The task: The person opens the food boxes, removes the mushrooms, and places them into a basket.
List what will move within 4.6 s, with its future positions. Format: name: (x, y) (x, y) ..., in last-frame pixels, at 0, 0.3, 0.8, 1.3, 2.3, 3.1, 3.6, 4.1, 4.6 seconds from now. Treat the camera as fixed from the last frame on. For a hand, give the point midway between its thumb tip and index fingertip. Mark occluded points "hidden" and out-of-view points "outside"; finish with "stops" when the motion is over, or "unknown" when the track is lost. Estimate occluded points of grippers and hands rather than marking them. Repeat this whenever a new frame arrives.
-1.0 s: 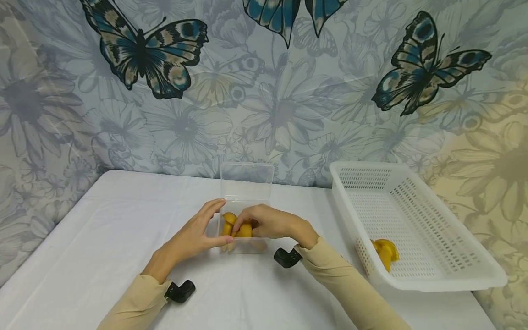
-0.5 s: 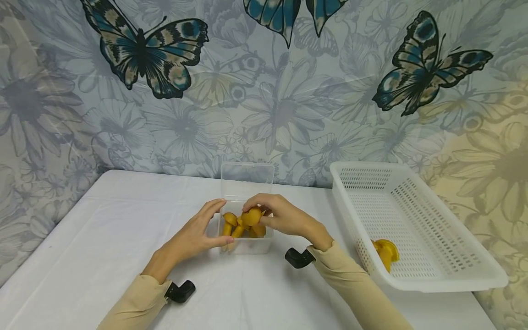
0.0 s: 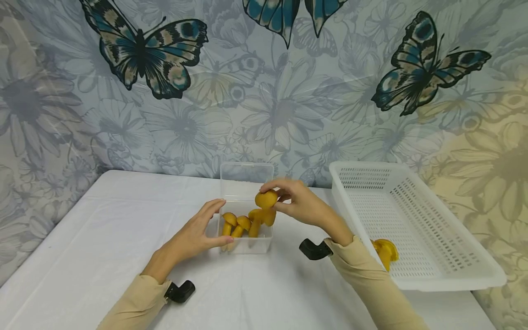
yellow mushroom: (267, 205) (284, 197) (316, 195) (342, 193) (372, 202) (365, 217) (364, 220) (360, 218) (360, 218)
right hand: (272, 201) (288, 193) (320, 189) (348, 187) (379, 195) (369, 211) (366, 212) (368, 206) (353, 196)

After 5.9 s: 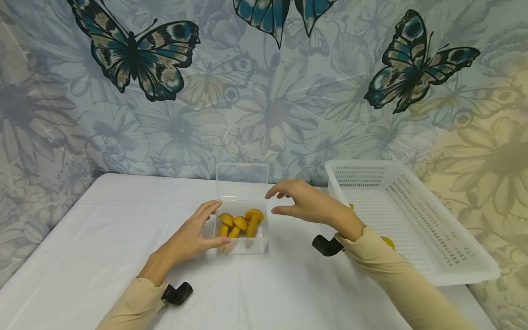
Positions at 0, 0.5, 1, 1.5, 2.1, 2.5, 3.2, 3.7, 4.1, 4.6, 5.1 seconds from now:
yellow mushroom: (253, 221) (253, 221) (251, 221) (250, 224) (251, 224) (250, 223) (253, 222) (249, 226) (245, 227) (242, 229) (249, 217)
right hand: (277, 207) (258, 216) (253, 219) (254, 218) (255, 215) (254, 213) (255, 212) (253, 224) (245, 231) (245, 231) (255, 217)

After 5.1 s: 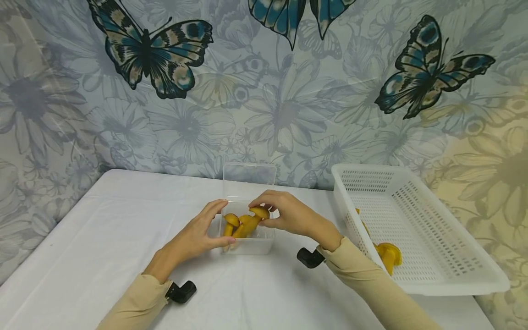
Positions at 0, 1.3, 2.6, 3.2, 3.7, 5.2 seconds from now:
yellow mushroom: (256, 218) (324, 196) (385, 209) (391, 222) (385, 227) (388, 237)
right hand: (262, 218) (332, 196) (399, 207) (402, 222) (396, 226) (359, 207)

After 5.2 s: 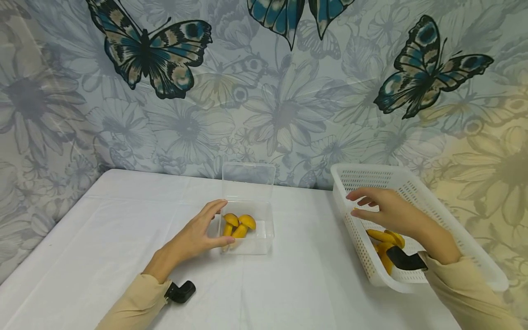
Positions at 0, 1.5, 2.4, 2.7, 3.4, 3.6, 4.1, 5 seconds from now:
yellow mushroom: (244, 225) (244, 225) (244, 225) (244, 225) (246, 228) (246, 229) (246, 225) (259, 214)
right hand: (358, 207) (276, 223) (255, 220) (252, 224) (252, 227) (255, 229) (253, 227) (269, 213)

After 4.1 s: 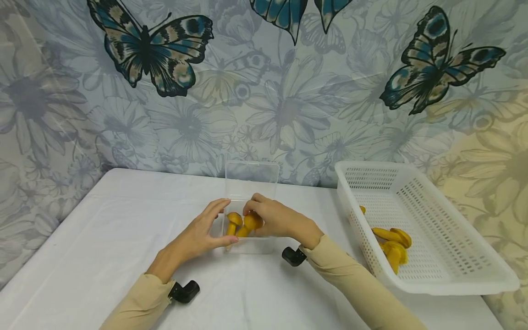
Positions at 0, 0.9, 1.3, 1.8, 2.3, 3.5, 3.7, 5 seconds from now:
yellow mushroom: (249, 225) (262, 213) (281, 213) (304, 214) (333, 216) (388, 224) (396, 229) (421, 262)
right hand: (256, 226) (273, 212) (290, 214) (316, 214) (343, 215) (401, 226) (408, 228) (433, 261)

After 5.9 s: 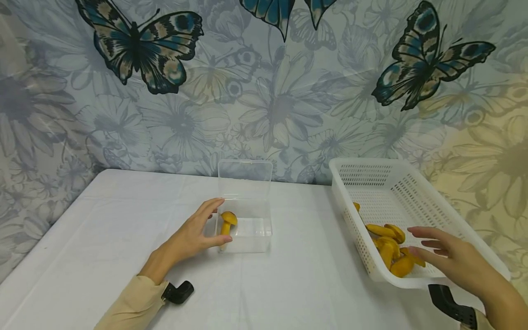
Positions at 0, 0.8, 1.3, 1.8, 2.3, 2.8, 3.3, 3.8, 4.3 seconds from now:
right hand: (418, 240) (382, 231) (361, 235) (318, 238) (291, 233) (267, 223) (249, 218) (237, 216) (234, 219)

